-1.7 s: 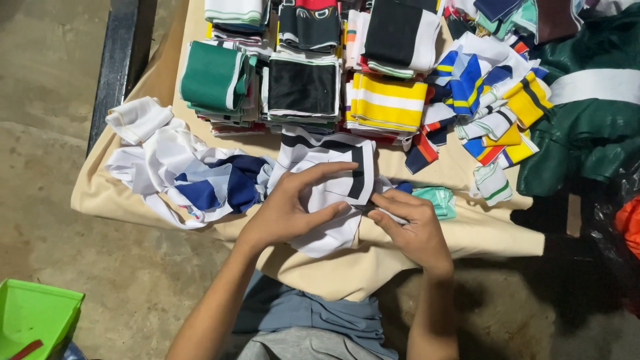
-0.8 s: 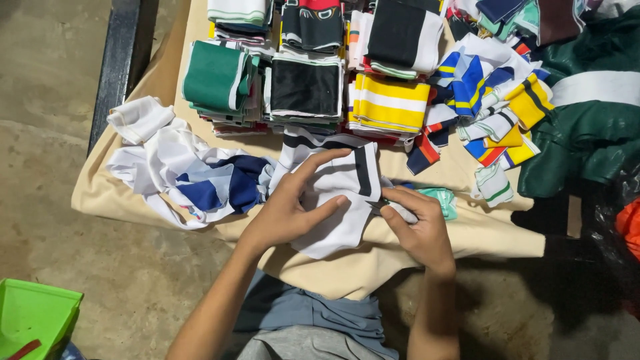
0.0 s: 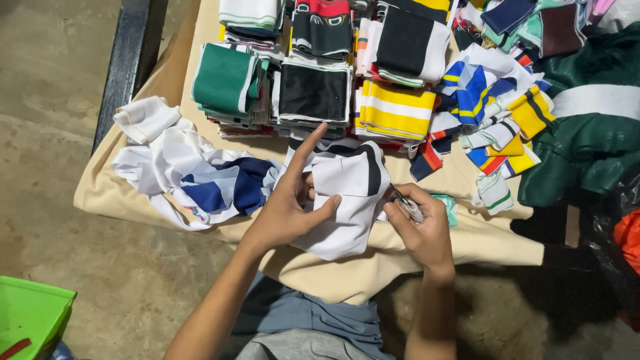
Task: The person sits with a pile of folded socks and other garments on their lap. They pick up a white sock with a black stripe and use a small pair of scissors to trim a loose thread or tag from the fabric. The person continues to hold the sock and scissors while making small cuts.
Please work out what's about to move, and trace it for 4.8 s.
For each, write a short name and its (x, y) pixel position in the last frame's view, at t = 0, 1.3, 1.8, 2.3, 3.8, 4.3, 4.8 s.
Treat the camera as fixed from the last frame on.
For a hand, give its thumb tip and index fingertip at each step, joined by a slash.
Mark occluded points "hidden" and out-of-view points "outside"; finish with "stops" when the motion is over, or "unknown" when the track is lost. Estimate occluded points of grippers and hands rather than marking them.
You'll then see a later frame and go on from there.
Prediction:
small thread snips: (406, 203) (407, 215) (414, 210) (411, 209) (416, 213) (394, 216) (394, 212)
left hand: (335, 200)/(318, 126) (338, 202)/(325, 133) (329, 188)/(320, 130) (318, 177)/(317, 131) (352, 224)/(344, 129) (345, 214)/(344, 146) (352, 214)/(365, 197)
right hand: (386, 202)/(384, 202) (384, 217)/(394, 218) (388, 202)/(401, 200) (390, 202)/(393, 208) (387, 212)/(395, 203) (368, 216)/(365, 186) (371, 212)/(367, 180)

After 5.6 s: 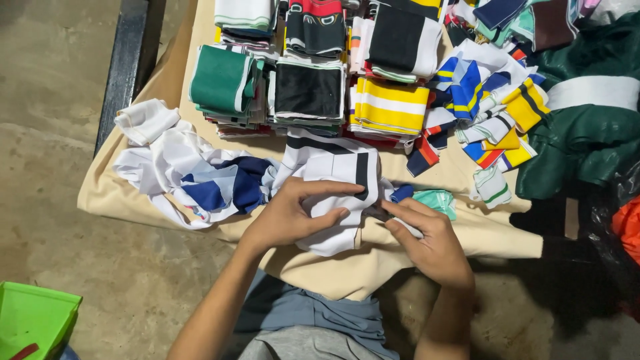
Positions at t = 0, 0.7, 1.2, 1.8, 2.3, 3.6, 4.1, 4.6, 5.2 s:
small thread snips: (392, 220) (384, 214) stops
right hand: (391, 220)/(377, 202) (379, 214)/(370, 198) stops

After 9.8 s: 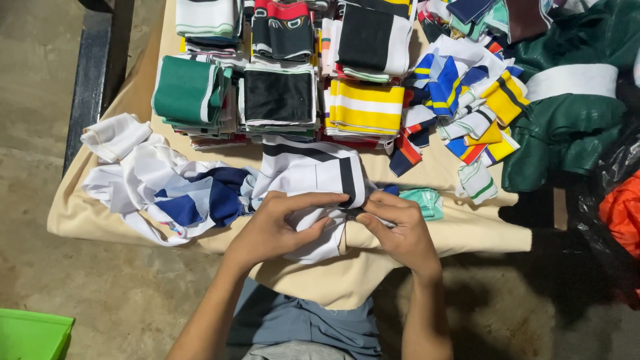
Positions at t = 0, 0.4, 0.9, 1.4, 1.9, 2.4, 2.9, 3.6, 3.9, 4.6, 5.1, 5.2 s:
right hand: (360, 214)/(349, 203) (359, 215)/(348, 204) (360, 215)/(350, 203) (360, 217)/(350, 206) (360, 216)/(349, 206) (359, 216)/(348, 208) (359, 217)/(348, 209) (358, 217)/(348, 214) (357, 218)/(347, 213) (357, 215)/(348, 216) stops

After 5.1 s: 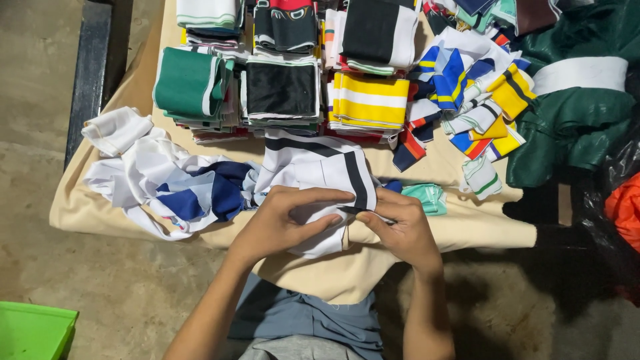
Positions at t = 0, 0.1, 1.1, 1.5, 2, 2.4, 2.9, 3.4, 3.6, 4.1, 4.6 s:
small thread snips: (362, 212) (362, 212) (360, 214) (359, 215) (358, 216) (358, 216) (357, 216) (356, 215) (356, 215) (356, 215) (377, 212)
left hand: (336, 220)/(350, 197) (337, 222)/(350, 199) (338, 223)/(353, 196) (335, 226)/(351, 197) (334, 227)/(351, 198) (336, 228)/(353, 200) (336, 227)/(353, 195) (338, 227)/(354, 191) (338, 227)/(353, 189) (339, 225)/(352, 183) (337, 217)/(345, 169)
right hand: (360, 213)/(353, 215) (357, 213)/(349, 214) (356, 211)/(355, 224) (358, 212)/(360, 227) (355, 212)/(361, 229) (353, 212)/(358, 228) (352, 210)/(361, 231) (352, 211)/(355, 227) (353, 211)/(356, 226) (354, 212)/(355, 225) (367, 214)/(357, 201)

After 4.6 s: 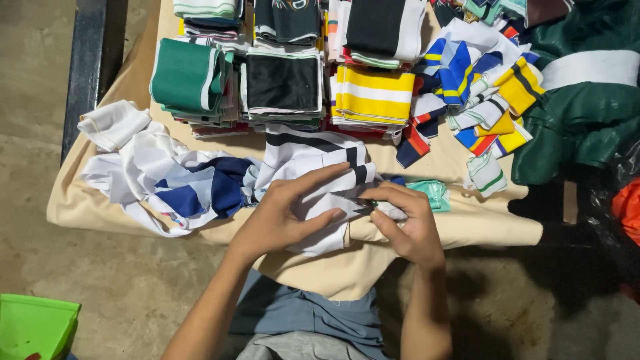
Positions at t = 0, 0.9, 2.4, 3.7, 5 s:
white fabric piece with black stripe: (318, 184) (336, 199) (335, 197) (326, 200) (329, 196)
small thread snips: (380, 208) (428, 204) (408, 195) (384, 233) (373, 232)
left hand: (340, 213)/(348, 164) (352, 244)/(346, 230) (366, 235)/(371, 227) (355, 228)/(339, 183) (356, 232)/(343, 189)
right hand: (370, 210)/(359, 197) (402, 200)/(418, 217) (389, 184)/(389, 190) (388, 229)/(367, 217) (371, 231)/(361, 213)

